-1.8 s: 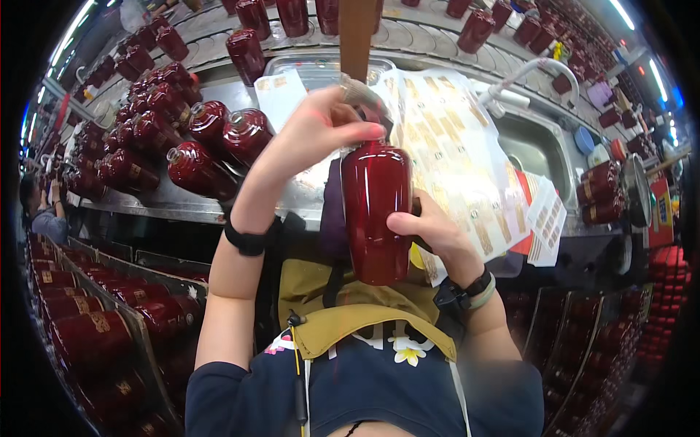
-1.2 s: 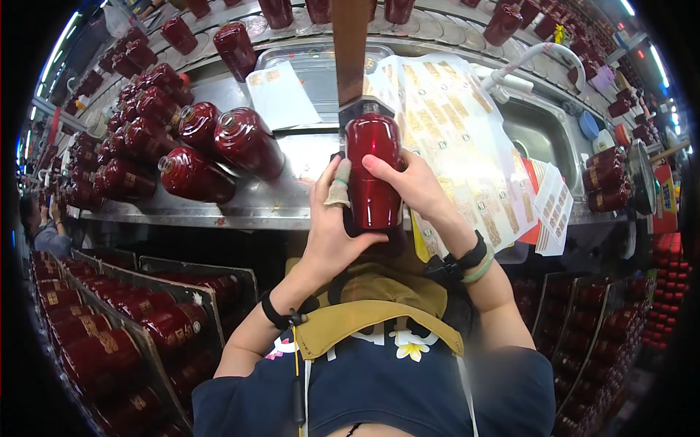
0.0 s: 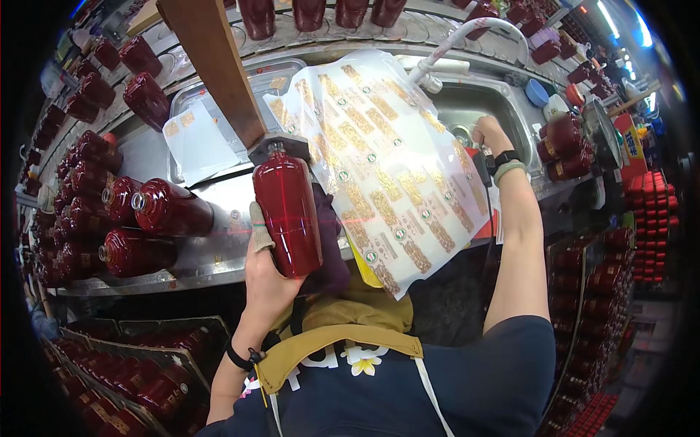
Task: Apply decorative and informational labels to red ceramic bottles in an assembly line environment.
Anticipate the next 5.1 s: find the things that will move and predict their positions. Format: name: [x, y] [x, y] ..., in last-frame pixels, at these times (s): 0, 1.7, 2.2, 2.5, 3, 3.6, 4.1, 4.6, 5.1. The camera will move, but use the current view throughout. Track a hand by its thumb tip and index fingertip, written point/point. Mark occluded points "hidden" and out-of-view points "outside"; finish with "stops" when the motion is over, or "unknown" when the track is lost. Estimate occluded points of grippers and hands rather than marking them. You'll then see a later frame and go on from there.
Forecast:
long gold label with round emblem: hidden [299, 272] [296, 237] stops
left hand: [310, 259]/[256, 202] [274, 281]/[254, 250] [251, 243]/[247, 237] [279, 254]/[251, 223] [268, 240]/[260, 232] [264, 238]/[257, 230] [266, 240]/[257, 230] [266, 239]/[257, 230] [266, 238]/[252, 218]
right hand: [476, 121]/[476, 119] [335, 265]/[334, 254] [322, 228]/[332, 224] [316, 245]/[328, 225] [322, 228]/[327, 224] [320, 227]/[325, 223] [320, 226]/[326, 224] [319, 227]/[325, 224] [328, 220]/[334, 208]

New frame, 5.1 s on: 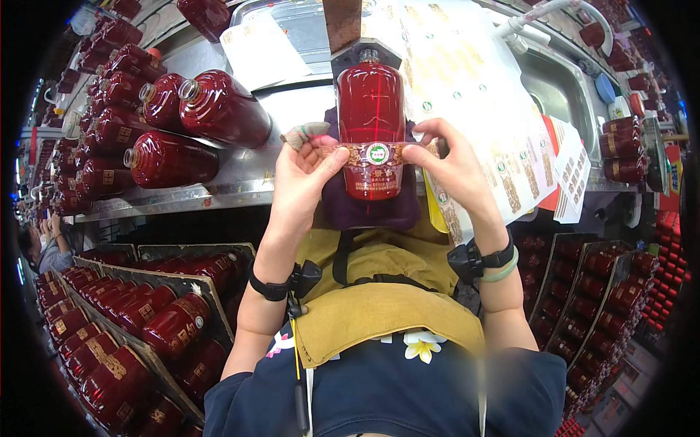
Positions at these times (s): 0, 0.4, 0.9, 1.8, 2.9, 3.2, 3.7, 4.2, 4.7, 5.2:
dark green scraper: [429, 146] [436, 107] [374, 127] [422, 149] [413, 178] [419, 175] [425, 152] [424, 154] [422, 156] [410, 150]
left hand: [340, 151]/[326, 127] [375, 163]/[325, 112] [379, 161]/[334, 111] [363, 166]/[337, 113] [368, 198]/[348, 151] [380, 207]/[347, 153] [371, 191]/[345, 142] [366, 191]/[348, 147] [387, 204]/[368, 145] [381, 199]/[360, 142]
right hand: [411, 146]/[417, 137] [445, 114]/[436, 88] [390, 133]/[376, 115] [391, 167]/[404, 118] [375, 189]/[410, 119] [380, 193]/[407, 115] [390, 152]/[404, 115] [386, 152]/[403, 113] [434, 129]/[407, 114] [415, 142]/[421, 124]

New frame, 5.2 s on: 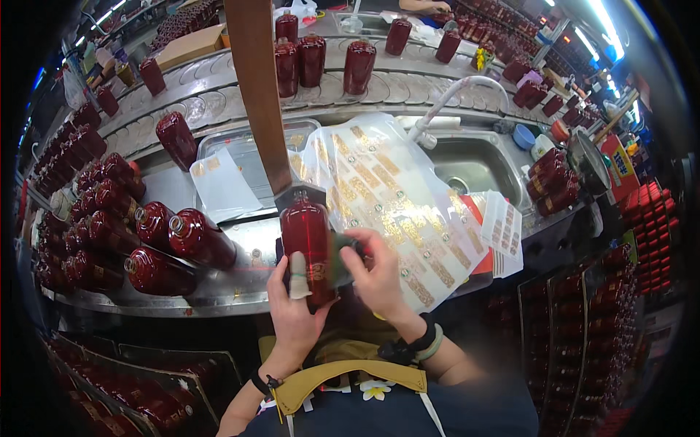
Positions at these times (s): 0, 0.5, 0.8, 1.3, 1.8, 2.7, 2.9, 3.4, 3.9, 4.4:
dark green scraper: [343, 258] [352, 254] [351, 261] [365, 251] [352, 259] [354, 264] [350, 265] [350, 264] [349, 266] [320, 267]
left hand: [330, 299]/[304, 258] [321, 293]/[290, 250] [319, 291]/[285, 245] [321, 288]/[284, 241] [311, 282]/[279, 240] [325, 293]/[284, 242] [325, 295]/[284, 243] [319, 263]/[286, 234] [308, 260]/[285, 235] [265, 267]/[288, 236]
right hand: [346, 251]/[349, 236] [349, 246]/[351, 234] [349, 254]/[350, 243] [367, 240]/[366, 232] [358, 247]/[359, 237] [355, 251]/[357, 242] [351, 253]/[353, 244] [352, 253]/[353, 243] [349, 255]/[352, 244] [316, 257]/[323, 248]

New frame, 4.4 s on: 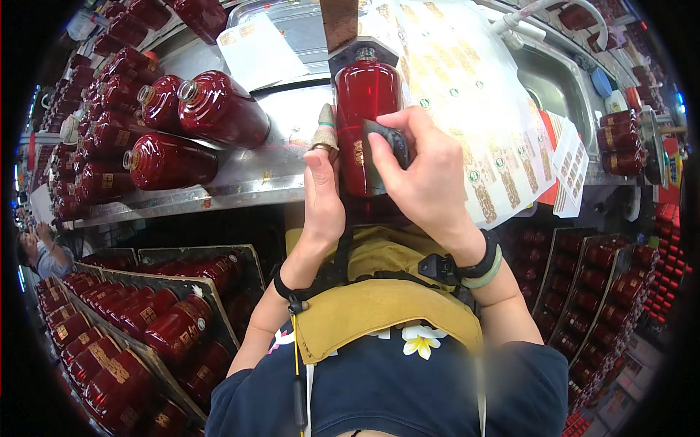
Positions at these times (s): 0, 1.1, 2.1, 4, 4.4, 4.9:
long gold label with round emblem: [359, 153] [372, 151] [370, 150] [366, 153] [367, 149] [377, 149]
dark green scraper: [381, 153] [373, 123] [374, 221] [359, 207] [355, 207] [436, 95]
left hand: [305, 148]/[338, 111] [368, 180]/[331, 129] [362, 191]/[344, 149] [364, 191]/[338, 147] [374, 188]/[342, 139] [379, 195]/[363, 144]
right hand: [377, 139]/[387, 129] [400, 142]/[386, 136] [409, 207]/[393, 208] [387, 185]/[379, 179] [387, 206]/[375, 209] [429, 99]/[438, 84]

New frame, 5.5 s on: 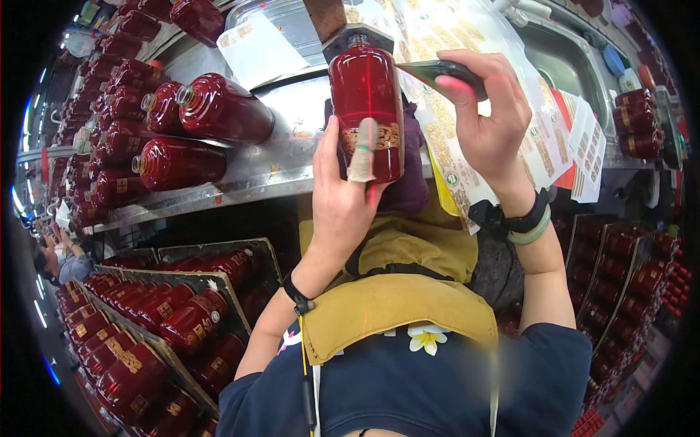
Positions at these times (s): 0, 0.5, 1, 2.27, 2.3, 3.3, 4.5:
long gold label with round emblem: [380, 137] [354, 139] [356, 139] [374, 143] [369, 143] [375, 133] [375, 134]
dark green scraper: [437, 75] [364, 150] [438, 77] [388, 109] [382, 129] hidden [415, 144]
left hand: [381, 175]/[370, 123] [372, 171]/[336, 122] [374, 177]/[380, 123] [366, 180]/[332, 127] [368, 179]/[332, 126] [369, 177]/[336, 123] [370, 180]/[358, 137]
right hand: [431, 81]/[439, 66] [389, 156]/[380, 151] [430, 84]/[439, 67] [409, 121]/[406, 107] [404, 145]/[399, 134] [382, 150]/[369, 142] [421, 165]/[414, 161]

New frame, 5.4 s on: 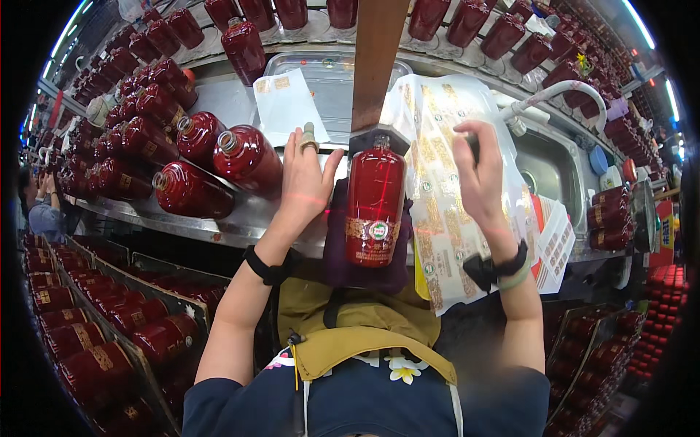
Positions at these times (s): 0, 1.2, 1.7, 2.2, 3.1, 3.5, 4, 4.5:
dark green scraper: [471, 142] hidden hidden hidden [452, 206] [444, 212] [425, 209] [424, 205]
small square gold label: hidden hidden hidden [367, 57] [422, 192] [413, 197] [388, 199] [381, 192]
left hand: [337, 154]/[308, 131] [343, 177]/[328, 146] [349, 179]/[335, 144] [350, 181]/[339, 151] [365, 190]/[363, 166] [376, 259]/[350, 181] [377, 190]/[359, 155] [369, 179]/[370, 169]
right hand: [450, 140]/[455, 136] [380, 75]/[391, 56] [355, 63]/[364, 48] [371, 53]/[373, 50] [423, 189]/[430, 197] [416, 194]/[423, 203] [397, 195]/[408, 191] [390, 191]/[403, 193]

